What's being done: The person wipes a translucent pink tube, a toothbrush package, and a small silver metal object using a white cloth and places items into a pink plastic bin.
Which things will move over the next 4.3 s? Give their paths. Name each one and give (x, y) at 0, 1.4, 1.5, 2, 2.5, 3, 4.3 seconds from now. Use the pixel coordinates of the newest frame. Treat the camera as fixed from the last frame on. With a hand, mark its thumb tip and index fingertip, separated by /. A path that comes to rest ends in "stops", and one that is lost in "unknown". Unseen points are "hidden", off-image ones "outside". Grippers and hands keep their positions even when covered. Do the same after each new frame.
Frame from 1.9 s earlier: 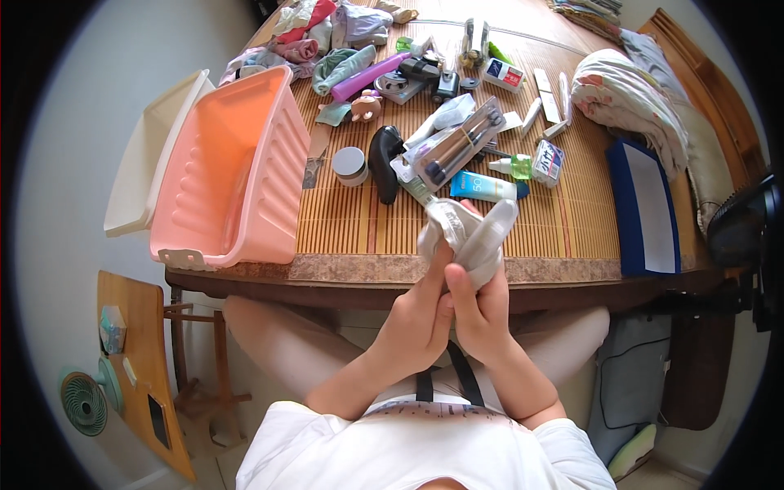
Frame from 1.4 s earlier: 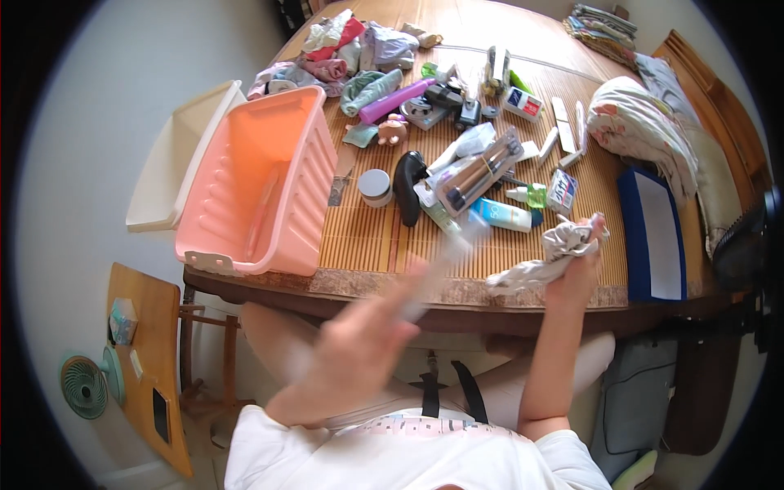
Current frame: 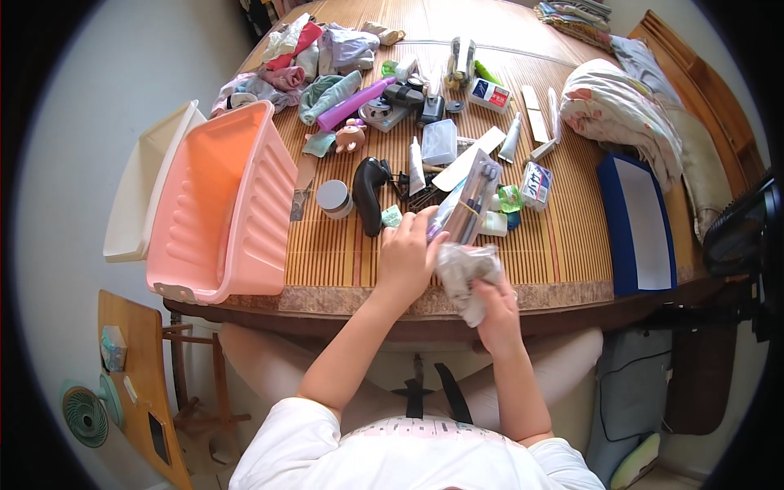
white cloth: (467, 276) (435, 283) (432, 280) (440, 281) (515, 303) (406, 307) (408, 312)
blue toothbrush package: (443, 211) (420, 297) (417, 296) (420, 298) (421, 297) (421, 290) (451, 292)
left hand: (442, 237)/(432, 212) (380, 304)/(378, 292) (379, 303)/(377, 293) (384, 305)/(381, 296) (383, 308)/(377, 292) (376, 316)/(372, 306) (379, 316)/(376, 303)
right hand: (474, 279)/(468, 251) (434, 307)/(424, 290) (425, 304)/(413, 289) (437, 311)/(424, 294) (519, 286)/(529, 282) (413, 308)/(399, 285) (416, 312)/(404, 296)

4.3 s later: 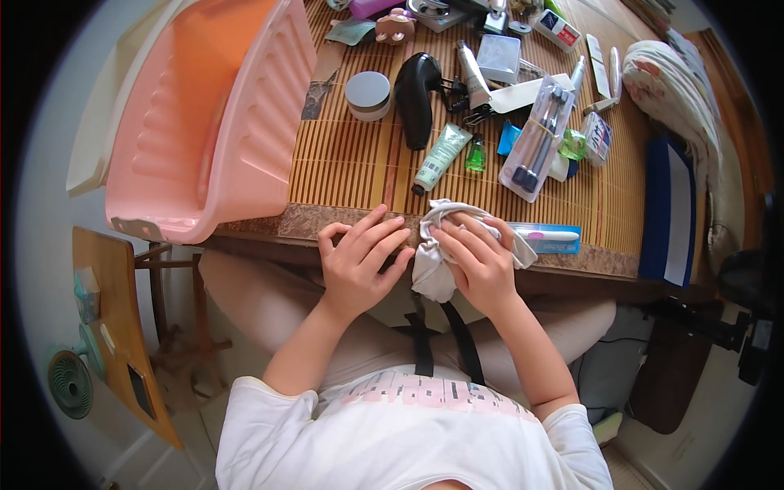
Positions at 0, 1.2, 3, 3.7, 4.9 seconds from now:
white cloth: (441, 247) (517, 264) (577, 265) (481, 241) (464, 242)
blue toothbrush package: (510, 238) (503, 235) (515, 243) (516, 239) (501, 216)
left hand: (404, 248)/(405, 232) (434, 252)/(433, 248) (459, 242)/(470, 222) (426, 254)/(424, 202) (431, 257)/(418, 233)
right hand: (449, 249)/(440, 228) (533, 269)/(530, 247) (578, 266)/(587, 244) (452, 267)/(444, 235) (454, 268)/(443, 244)

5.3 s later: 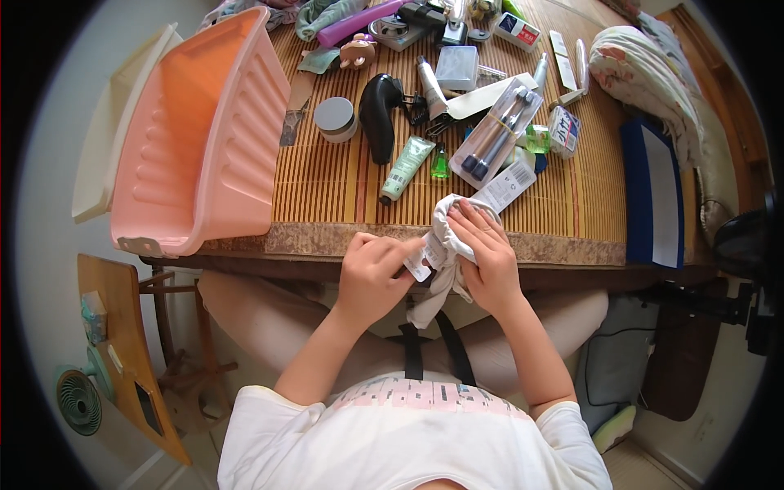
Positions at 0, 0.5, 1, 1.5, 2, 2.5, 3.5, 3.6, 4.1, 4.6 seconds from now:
white cloth: (446, 245) (532, 215) (478, 206) (461, 224) (498, 234) (532, 225) (417, 228) (417, 225) (420, 218) (412, 230)
blue toothbrush package: (478, 211) (442, 227) (156, 177) (193, 177) (193, 177) hidden hidden hidden hidden hidden
clear twin toothbrush pack with rubber band: (497, 132) (497, 132) (497, 132) (497, 132) (499, 90) (471, 221) (464, 211) stops
left hand: (410, 263)/(418, 239) (402, 285)/(404, 276) (137, 222)/(107, 206) (428, 226)/(439, 199) (500, 131)/(482, 84) (427, 257)/(432, 203) (422, 253)/(396, 192) (418, 253)/(393, 191) stops
right hand: (462, 248)/(447, 218) (578, 196)/(566, 177) (505, 138)/(463, 136) (471, 244)/(464, 209) (516, 226)/(523, 209) (535, 237)/(547, 215) (427, 240)/(413, 220) (431, 238)/(417, 218) (436, 233)/(425, 214) (404, 247)/(393, 227)

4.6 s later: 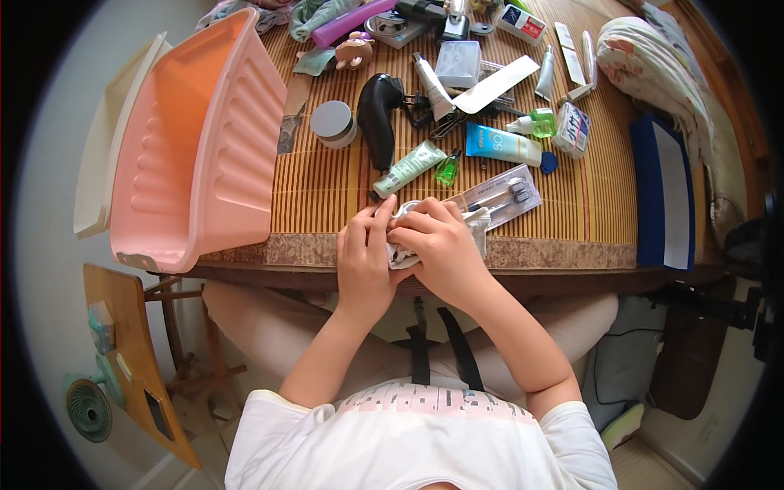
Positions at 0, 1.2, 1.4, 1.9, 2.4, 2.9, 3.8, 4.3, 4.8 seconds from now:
white cloth: (416, 238) (443, 244) (441, 242) (435, 244) (436, 242) (449, 241) (457, 256) (431, 241) (436, 230)
clear twin toothbrush pack with rubber band: (468, 214) (474, 223) (474, 222) (477, 225) (474, 225) (477, 227) (474, 225) (473, 221) (480, 230)
left hand: (422, 257)/(394, 200) (414, 278)/(408, 216) (412, 275)/(407, 214) (423, 276)/(402, 204) (415, 265)/(400, 200) (409, 265)/(394, 197) (421, 270)/(399, 211) (415, 266)/(404, 212) (425, 270)/(407, 209)
right hand: (409, 255)/(396, 235) (430, 278)/(420, 265) (435, 279)/(415, 270) (450, 265)/(436, 254) (429, 271)/(407, 253) (414, 281)/(406, 270) (459, 270)/(461, 251) (423, 270)/(411, 249) (453, 246)/(444, 223)

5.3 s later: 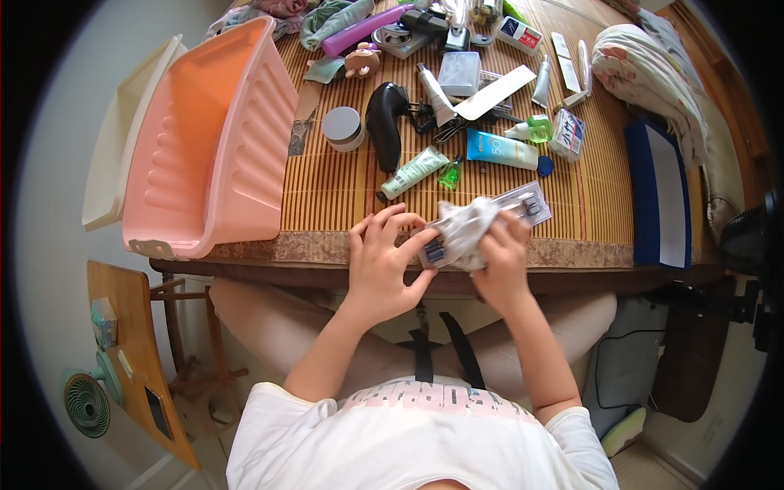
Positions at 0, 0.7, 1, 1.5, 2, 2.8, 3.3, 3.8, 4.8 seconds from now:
white cloth: (464, 230) (489, 228) (459, 239) (462, 236) (482, 234) (498, 242) (488, 252) (494, 269) (497, 241)
clear twin toothbrush pack with rubber band: (483, 225) (461, 239) (466, 245) (463, 244) (460, 246) (463, 246) stops
left hand: (431, 270)/(432, 233) (420, 264)/(423, 234) (445, 265)/(440, 238) stops
right hand: (475, 245)/(474, 229) (502, 244)/(495, 224) (478, 252)/(471, 232) (484, 248)/(478, 227) (493, 251)/(491, 234) (506, 259)/(504, 236) (493, 272)/(493, 256) (492, 282)/(496, 269) (517, 264)/(514, 236)

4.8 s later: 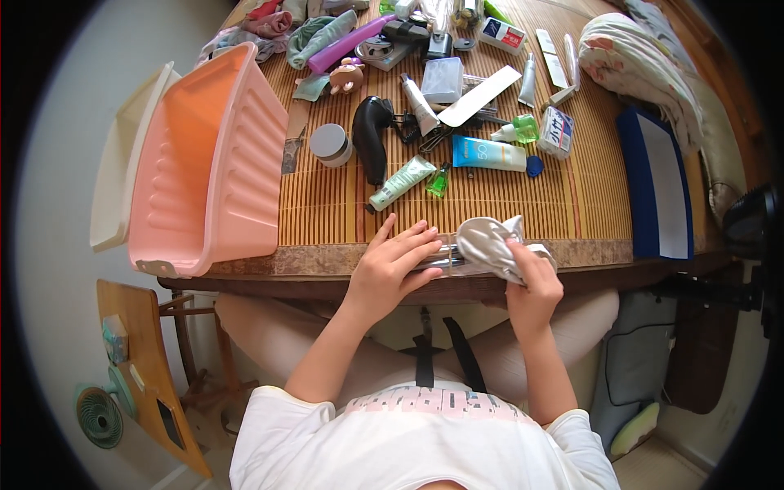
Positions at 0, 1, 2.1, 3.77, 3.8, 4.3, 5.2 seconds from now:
white cloth: (492, 245) (517, 231) (468, 247) (412, 235) (408, 232) (543, 217) (443, 227)
clear twin toothbrush pack with rubber band: (461, 255) (457, 242) (222, 151) (205, 215) stops
long cutlery case with white back: (479, 97) (479, 97) (479, 97) (451, 213) (449, 214) (443, 220) (451, 221)
left hand: (436, 270)/(438, 243) (431, 261)/(423, 228) (219, 160)/(215, 167) (365, 220)/(392, 221) (370, 221)/(395, 220) (389, 252)/(411, 226) (409, 275)/(385, 214)
right hand: (514, 268)/(508, 240) (526, 240)/(521, 219) (481, 201)/(473, 187) (391, 253)/(378, 231) (397, 253)/(386, 230) (557, 212)/(559, 191) (433, 251)/(423, 234)

